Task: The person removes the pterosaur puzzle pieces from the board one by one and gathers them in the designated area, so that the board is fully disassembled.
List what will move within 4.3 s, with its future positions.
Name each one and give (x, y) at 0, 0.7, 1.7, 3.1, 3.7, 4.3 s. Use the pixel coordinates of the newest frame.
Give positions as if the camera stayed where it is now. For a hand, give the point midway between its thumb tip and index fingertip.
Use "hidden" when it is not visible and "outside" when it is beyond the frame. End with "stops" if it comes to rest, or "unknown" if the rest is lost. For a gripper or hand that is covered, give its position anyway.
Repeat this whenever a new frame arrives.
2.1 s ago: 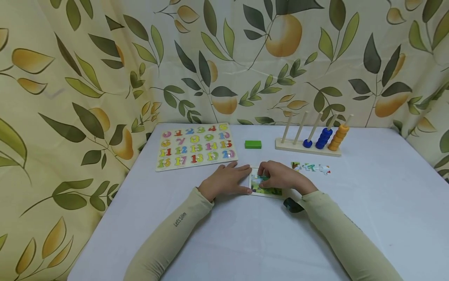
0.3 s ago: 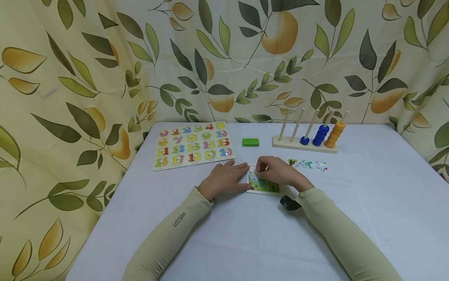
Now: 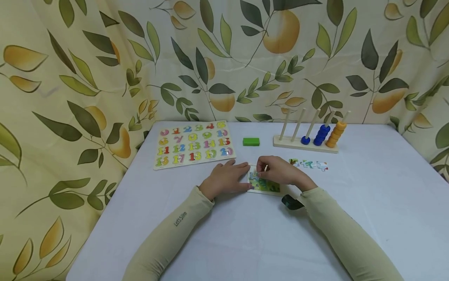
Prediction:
pale blue jigsaw piece: (254, 176) (257, 172) (294, 163) (295, 173) (295, 173) hidden
right hand: (266, 174) (267, 168) (306, 161) (307, 171) (307, 170) (294, 168)

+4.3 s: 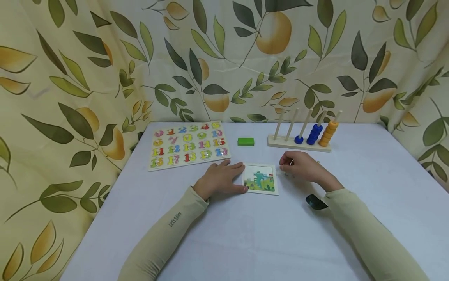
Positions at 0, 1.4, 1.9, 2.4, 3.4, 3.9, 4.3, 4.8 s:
teal pterosaur body jigsaw piece: (260, 177) (260, 177) (260, 177) (259, 177) (259, 176) (262, 175) (272, 173) (287, 173)
right hand: (288, 168) (267, 175) (267, 174) (269, 173) (268, 169) (272, 168) (281, 167) (296, 166)

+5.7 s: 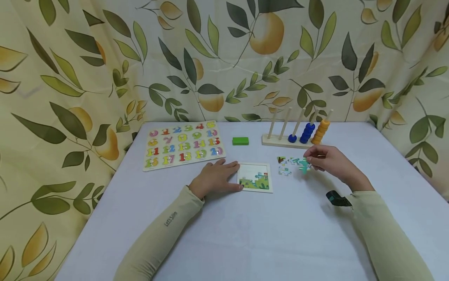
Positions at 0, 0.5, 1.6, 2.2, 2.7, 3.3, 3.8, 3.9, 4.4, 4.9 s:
teal pterosaur body jigsaw piece: (304, 165) (299, 170) (297, 172) stops
right hand: (312, 157) (308, 162) (306, 165) (308, 167) (302, 163) (281, 163) (272, 172) (272, 174) stops

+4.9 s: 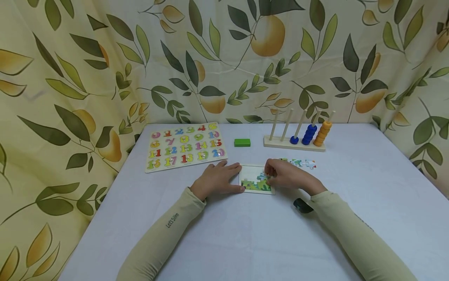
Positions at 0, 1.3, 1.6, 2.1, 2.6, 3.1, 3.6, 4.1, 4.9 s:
blue-green jigsaw piece with red spot: (263, 177) (264, 178) (264, 178) (267, 174) (279, 172) (295, 168) (309, 168) (314, 169) (320, 171)
right hand: (273, 178) (273, 179) (273, 177) (278, 173) (290, 172) (305, 166) (318, 165) (323, 165) (328, 165)

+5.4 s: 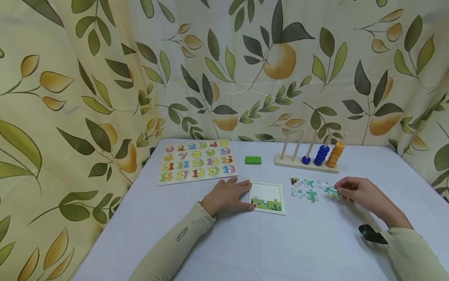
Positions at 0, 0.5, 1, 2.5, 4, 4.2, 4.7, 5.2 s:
blue-green jigsaw piece with red spot: (334, 194) (328, 198) (326, 198) (327, 198) hidden (329, 200) stops
right hand: (344, 188) (339, 193) (336, 193) (337, 192) (283, 185) (275, 185) (268, 199) (266, 204)

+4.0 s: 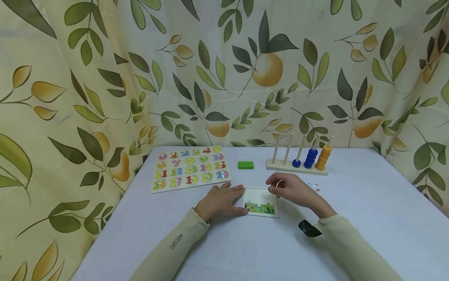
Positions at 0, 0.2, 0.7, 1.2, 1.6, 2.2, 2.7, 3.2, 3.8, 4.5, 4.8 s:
green corner jigsaw piece with dark spot: (250, 208) (250, 208) (250, 208) (250, 208) (250, 208) (250, 208) (251, 207) (251, 206) (250, 204) (256, 200) (265, 201)
right hand: (275, 187) (267, 188) (260, 202) (259, 207) (259, 207) (261, 204) (260, 204) (258, 201) (258, 198) (265, 192) (272, 194)

